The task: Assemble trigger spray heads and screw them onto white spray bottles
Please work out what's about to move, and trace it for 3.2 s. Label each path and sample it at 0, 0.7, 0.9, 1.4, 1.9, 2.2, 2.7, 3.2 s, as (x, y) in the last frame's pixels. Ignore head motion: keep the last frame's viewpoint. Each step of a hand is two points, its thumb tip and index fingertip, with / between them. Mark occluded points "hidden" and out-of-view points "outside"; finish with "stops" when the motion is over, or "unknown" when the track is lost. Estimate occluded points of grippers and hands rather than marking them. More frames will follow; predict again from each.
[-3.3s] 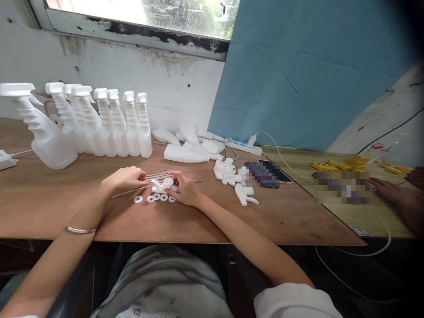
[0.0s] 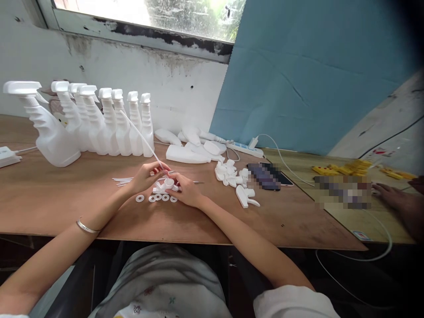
thin white dip tube: (144, 140) (143, 138) (143, 139) (162, 136) (177, 142) (170, 140) (164, 143) (169, 144)
left hand: (168, 171)/(168, 172) (168, 170)/(168, 173) (169, 171)/(169, 174) (172, 174)/(171, 168) (173, 178)/(172, 171) (172, 177)/(171, 174) (172, 178)/(166, 179) (171, 181)/(166, 181)

